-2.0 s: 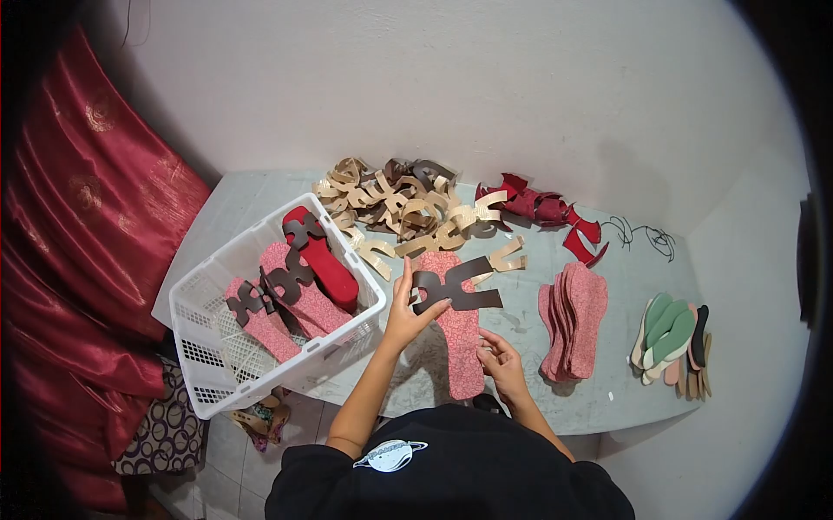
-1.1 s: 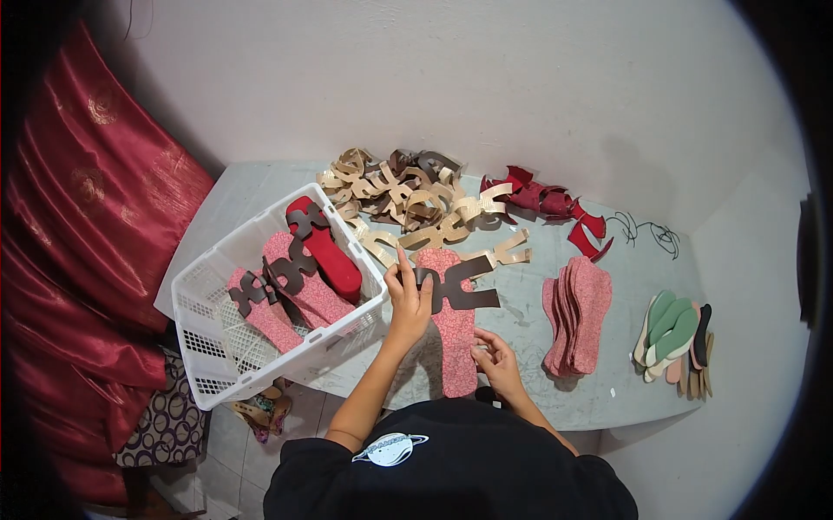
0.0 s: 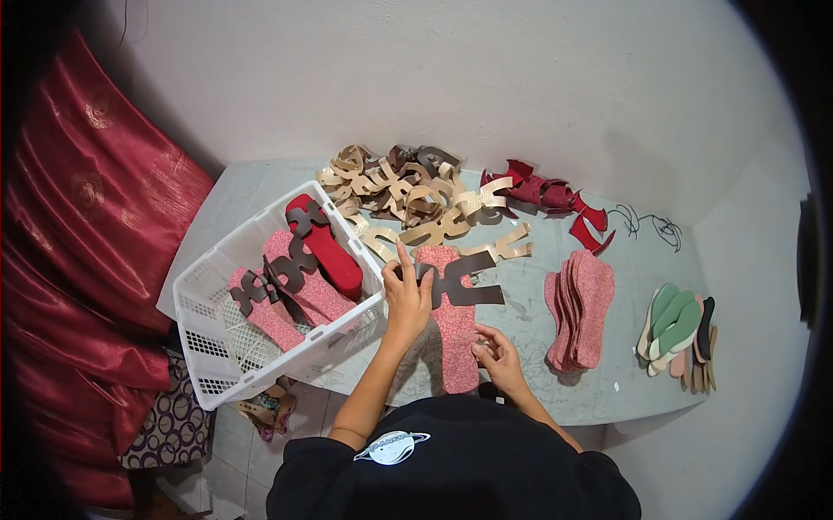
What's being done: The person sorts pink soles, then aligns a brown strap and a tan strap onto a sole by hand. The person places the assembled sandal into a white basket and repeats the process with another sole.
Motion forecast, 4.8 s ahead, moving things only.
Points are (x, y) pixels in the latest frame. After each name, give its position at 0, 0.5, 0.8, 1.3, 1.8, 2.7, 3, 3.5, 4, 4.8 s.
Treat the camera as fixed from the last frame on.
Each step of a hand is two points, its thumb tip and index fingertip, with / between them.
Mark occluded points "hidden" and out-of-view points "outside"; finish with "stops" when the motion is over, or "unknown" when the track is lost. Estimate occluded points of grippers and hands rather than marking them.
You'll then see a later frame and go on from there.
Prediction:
pink speckled sole: (454, 320) (455, 322) (457, 321) (462, 326) (477, 323) (489, 313) (485, 326) stops
dark brown H-shaped strap: (449, 283) (450, 286) (450, 288) (455, 291) (468, 291) (462, 322) (457, 332) stops
left hand: (430, 274)/(396, 245) (428, 276)/(404, 247) (439, 285)/(413, 233) (444, 299)/(454, 251) (459, 302)/(448, 266) (459, 311)/(461, 307) (455, 327)/(455, 322) (454, 330)/(454, 326) (453, 330)/(453, 327) (448, 341)/(453, 332)
right hand: (473, 348)/(473, 326) (475, 349)/(474, 326) (481, 347)/(480, 325) (485, 351)/(483, 329) (500, 349)/(498, 329) (519, 334)/(513, 321) (509, 345)/(504, 333) (487, 353)/(482, 336) (476, 347)/(466, 330) (474, 348)/(465, 334)

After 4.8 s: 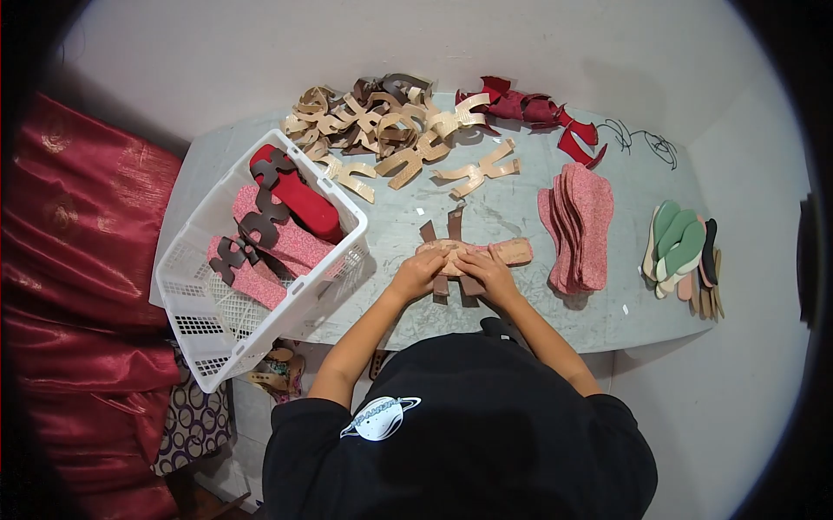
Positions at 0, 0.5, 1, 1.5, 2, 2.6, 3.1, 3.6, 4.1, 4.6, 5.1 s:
left hand: (441, 272)/(445, 262) (442, 284)/(444, 264) (450, 282)/(445, 254) (449, 282)/(447, 252) (446, 274)/(443, 253) (446, 271)/(441, 251) (447, 271)/(440, 242) (444, 272)/(417, 230) (444, 272)/(421, 239) (445, 271)/(429, 235) (444, 272)/(433, 240)
right hand: (470, 277)/(458, 263) (471, 278)/(457, 264) (470, 277)/(458, 264) (471, 278)/(458, 264) (473, 283)/(457, 265) (476, 283)/(459, 266) (461, 289)/(460, 256) (443, 279)/(462, 227) unknown

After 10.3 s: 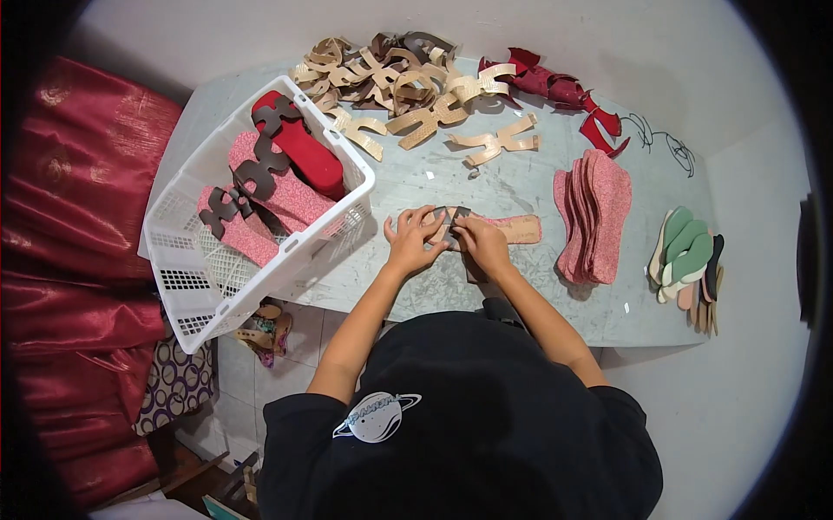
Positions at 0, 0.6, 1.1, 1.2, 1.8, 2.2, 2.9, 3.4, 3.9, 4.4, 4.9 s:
right hand: (459, 231)/(459, 223) (460, 245)/(456, 228) (456, 250)/(455, 231) (454, 254)/(455, 232) (452, 256)/(455, 230) (465, 252)/(460, 237) (487, 277)/(471, 266) (476, 275)/(478, 266) (476, 263)/(474, 254) (469, 238)/(473, 233) (464, 235)/(473, 232)

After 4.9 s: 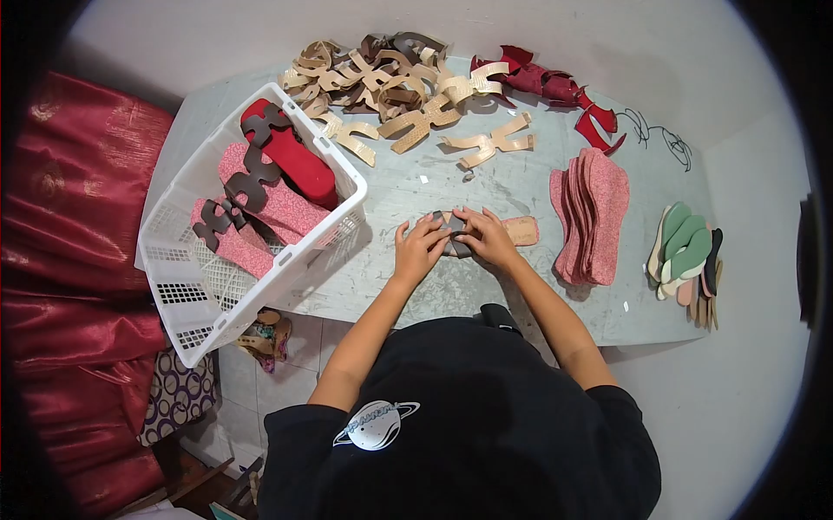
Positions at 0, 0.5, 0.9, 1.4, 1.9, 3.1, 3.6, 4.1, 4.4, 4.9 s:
pink speckled sole: (479, 233) (479, 233) (480, 232) (479, 232) (480, 233) (481, 233) (482, 232) (480, 225) (469, 237) (446, 270)
dark brown H-shaped strap: (453, 234) (452, 234) (453, 235) (450, 232) (449, 231) (448, 231) (449, 229) (444, 227) (442, 235) (436, 253)
left hand: (446, 242)/(448, 231) (446, 240)/(448, 224) (444, 241)/(450, 226) (442, 242)/(453, 228) (442, 244)/(452, 229) (445, 258)/(454, 229) (446, 255)/(454, 228) (448, 241)/(454, 217) (436, 247)/(447, 214) (417, 260)/(399, 234)
right hand: (460, 240)/(469, 236) (458, 237)/(466, 228) (456, 238)/(460, 214) (462, 238)/(464, 225) (460, 260)/(458, 241) (465, 264)/(455, 244) (459, 256)/(453, 241) (458, 239)/(453, 228) (462, 240)/(458, 230) (449, 249)/(454, 239)

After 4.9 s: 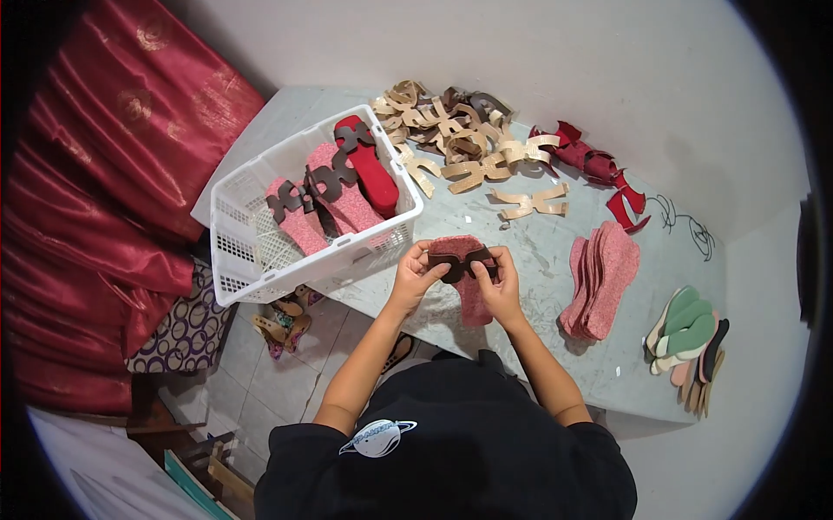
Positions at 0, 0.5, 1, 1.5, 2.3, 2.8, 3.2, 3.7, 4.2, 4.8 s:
pink speckled sole: (466, 279) (444, 302) (429, 311) (397, 305) (287, 224) (282, 214) (294, 220) (301, 222) stops
dark brown H-shaped strap: (462, 265) (437, 278) (418, 286) (380, 282) (270, 199) (269, 191) (289, 203) (297, 202) stops
left hand: (447, 266)/(439, 245) (420, 279)/(419, 269) (414, 295)/(399, 280) (377, 288)/(360, 279) (270, 204)/(256, 198) (272, 195)/(263, 192) (285, 205)/(275, 205) (298, 203)/(287, 202) (293, 201)/(286, 197) (297, 205)/(280, 196)
right hand: (472, 264)/(478, 258) (449, 275)/(455, 272) (431, 282)/(436, 279) (393, 277)/(396, 275) (288, 200)/(290, 186) (287, 197)/(285, 184) (296, 227)/(297, 217) (304, 243)/(305, 227) (317, 256)/(313, 236) (318, 258)/(316, 238)

